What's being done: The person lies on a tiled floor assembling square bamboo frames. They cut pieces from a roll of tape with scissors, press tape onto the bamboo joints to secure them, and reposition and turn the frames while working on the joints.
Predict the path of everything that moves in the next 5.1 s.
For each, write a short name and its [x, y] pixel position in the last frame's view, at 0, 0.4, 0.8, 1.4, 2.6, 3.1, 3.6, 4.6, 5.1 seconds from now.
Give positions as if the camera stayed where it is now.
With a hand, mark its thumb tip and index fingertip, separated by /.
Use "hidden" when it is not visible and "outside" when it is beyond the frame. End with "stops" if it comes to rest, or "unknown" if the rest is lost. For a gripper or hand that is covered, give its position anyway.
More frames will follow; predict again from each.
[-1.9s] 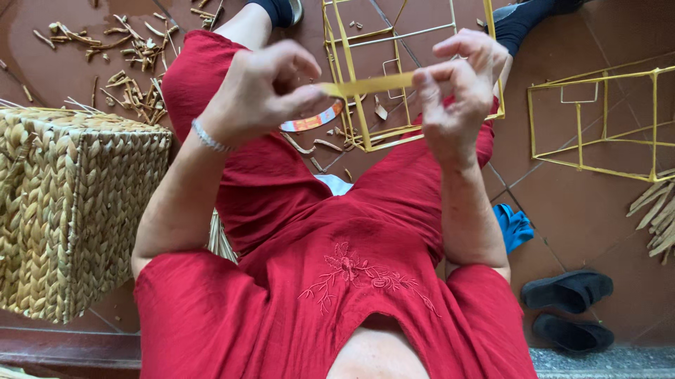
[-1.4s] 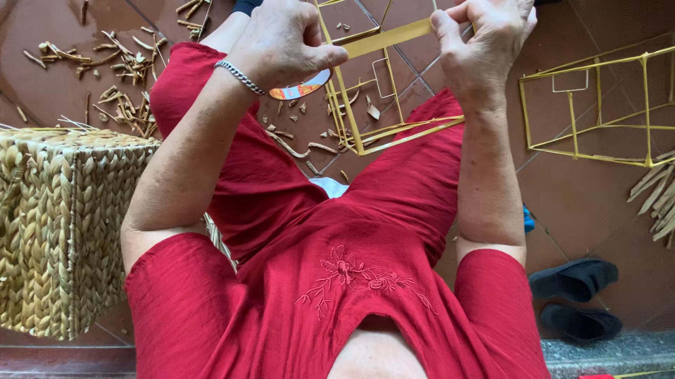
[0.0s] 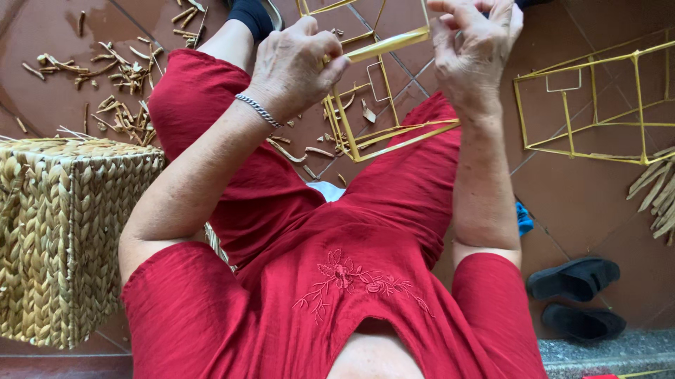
yellow tape-wrapped box frame: [385, 69] [383, 66] [387, 54] [387, 45] [407, 100] [389, 108] [376, 124] [362, 122] [304, 60]
roll of yellow tape: [285, 75] [267, 72] hidden hidden [318, 110] stops
left hand: [344, 62]/[333, 57] [343, 39]/[334, 47] [342, 56]/[334, 50] [338, 57]/[336, 50] [317, 92]/[322, 79] [360, 176]/[338, 172] [360, 183]/[346, 174] [354, 181]/[363, 161] [348, 161]/[343, 157]
right hand: [435, 21]/[432, 3] [428, 37]/[425, 36] [385, 46]/[380, 44] [425, 22]/[425, 26] [409, 151]/[417, 143] [383, 164]/[400, 156] [427, 145]/[446, 141] [363, 156]/[363, 153] [349, 152]/[354, 141]

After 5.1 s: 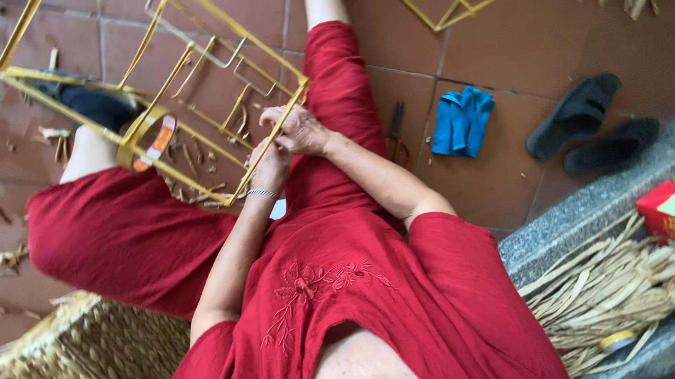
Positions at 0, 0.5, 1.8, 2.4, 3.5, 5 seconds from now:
yellow tape-wrapped box frame: [158, 89] [150, 72] outside outside outside outside
orange-handled scissors: [395, 139] [395, 139] [399, 128] [420, 114] [183, 54] [145, 37]
left hand: [284, 144]/[278, 143] [269, 142]/[270, 140] [271, 40]/[266, 31] [245, 118]/[244, 105] [145, 1]/[153, 3] [155, 21]/[157, 25]
right hand: [271, 137]/[266, 125] [291, 128]/[292, 125] [387, 140]/[396, 133] [409, 109]/[423, 99] [218, 36]/[241, 47] [193, 42]/[191, 23]

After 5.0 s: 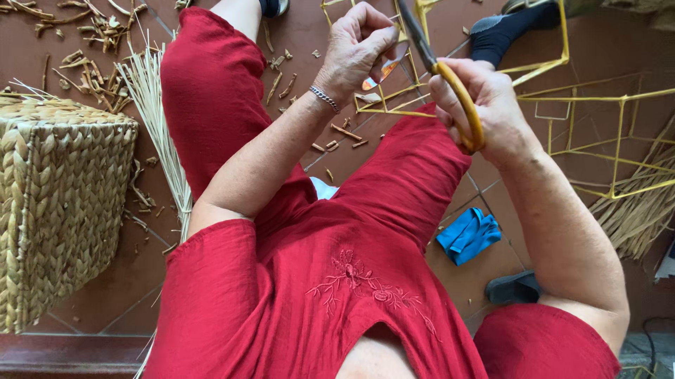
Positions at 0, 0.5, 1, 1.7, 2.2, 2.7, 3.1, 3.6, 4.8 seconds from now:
yellow tape-wrapped box frame: [454, 44] [459, 60] [418, 75] [412, 83] [387, 20] [387, 2] [563, 131] [606, 225] [668, 139]
roll of yellow tape: [380, 69] [386, 60] [379, 69] hidden hidden [350, 164] [319, 154] [378, 164] [357, 151]
orange-handled scissors: [438, 72] [539, 163] [432, 226] [416, 240] stops
left hand: [394, 27]/[389, 28] [387, 16]/[389, 21] [367, 3]/[358, 14] [400, 170]/[403, 167] [378, 146]/[381, 142] [318, 146]/[324, 142] [274, 124]/[275, 123] [342, 130]/[345, 129] [321, 111]/[320, 110]
right hand: [434, 87]/[428, 65] [525, 190]/[531, 152] [414, 226]/[433, 223] [505, 152]/[517, 140] [462, 110]/[486, 106] [491, 92]/[471, 84] outside/[660, 285] [635, 270]/[643, 271] [528, 222]/[523, 218]

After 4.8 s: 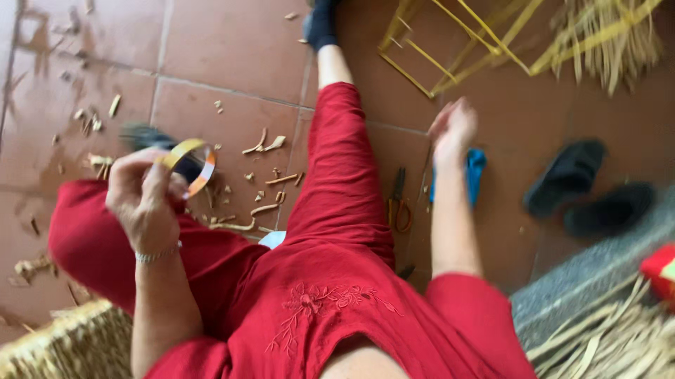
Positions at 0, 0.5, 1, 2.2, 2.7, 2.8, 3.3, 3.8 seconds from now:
roll of yellow tape: [188, 168] [204, 137] [119, 108] [167, 99] [165, 96] [160, 94] [152, 80] [128, 134]
left hand: [160, 163]/[157, 163] [197, 135]/[191, 135] [113, 97]/[105, 94] [182, 75]/[183, 77] [180, 70]/[183, 72] [175, 67]/[177, 68] [158, 69]/[156, 69] [128, 119]/[127, 119]
right hand: [464, 106]/[457, 107] [380, 155]/[375, 152] [403, 123]/[401, 122] unknown

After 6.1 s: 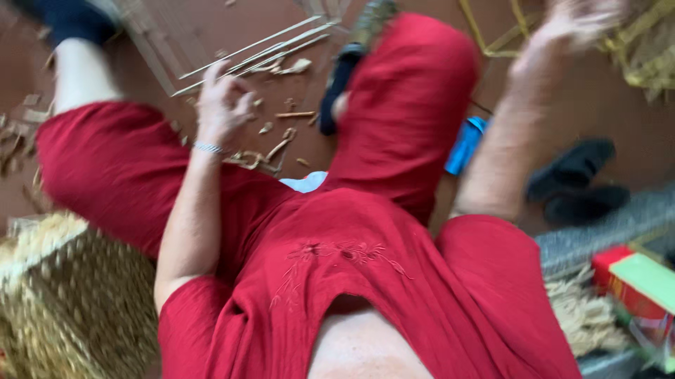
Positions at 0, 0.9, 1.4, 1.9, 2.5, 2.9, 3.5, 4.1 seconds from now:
roll of yellow tape: hidden [240, 114] [257, 127] [279, 126] [280, 125] [280, 119] [266, 86] [261, 81]
orange-handled scissors: hidden hidden [490, 127] [378, 82] [355, 45] [353, 35] outside outside
left hand: [256, 90]/[246, 84] [243, 96]/[237, 93] [269, 106]/[267, 89] [284, 115]/[279, 109] [285, 114]/[279, 111] [283, 105]/[280, 103] [279, 67]/[278, 63] [275, 60]/[272, 53]
right hand: outside [411, 153]/[425, 152] [496, 113]/[507, 92] [408, 71]/[358, 81] [373, 11]/[337, 50] outside/[331, 44] outside/[317, 5] outside

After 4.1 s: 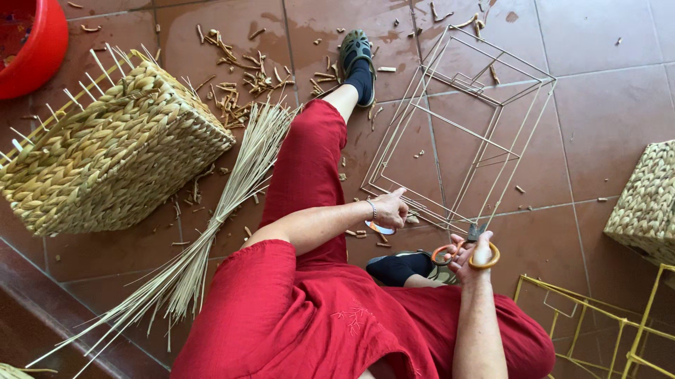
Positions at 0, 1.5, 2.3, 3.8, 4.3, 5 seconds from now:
roll of yellow tape: [381, 224] [382, 226] [387, 247] [380, 246] stops
orange-handled scissors: [468, 244] [482, 263] [491, 301] stops
bare cream box frame: [462, 128] [462, 128] [462, 128] [402, 206] stops
left hand: [401, 229]/[403, 224] [408, 228]/[407, 220] [402, 249]/[402, 242] [401, 245]/[398, 241] stops
right hand: [493, 226]/[452, 234] [479, 243]/[490, 247] [486, 245]/[483, 247] [463, 255]/[471, 254] [472, 258]/[476, 255] [469, 257]/[474, 253]

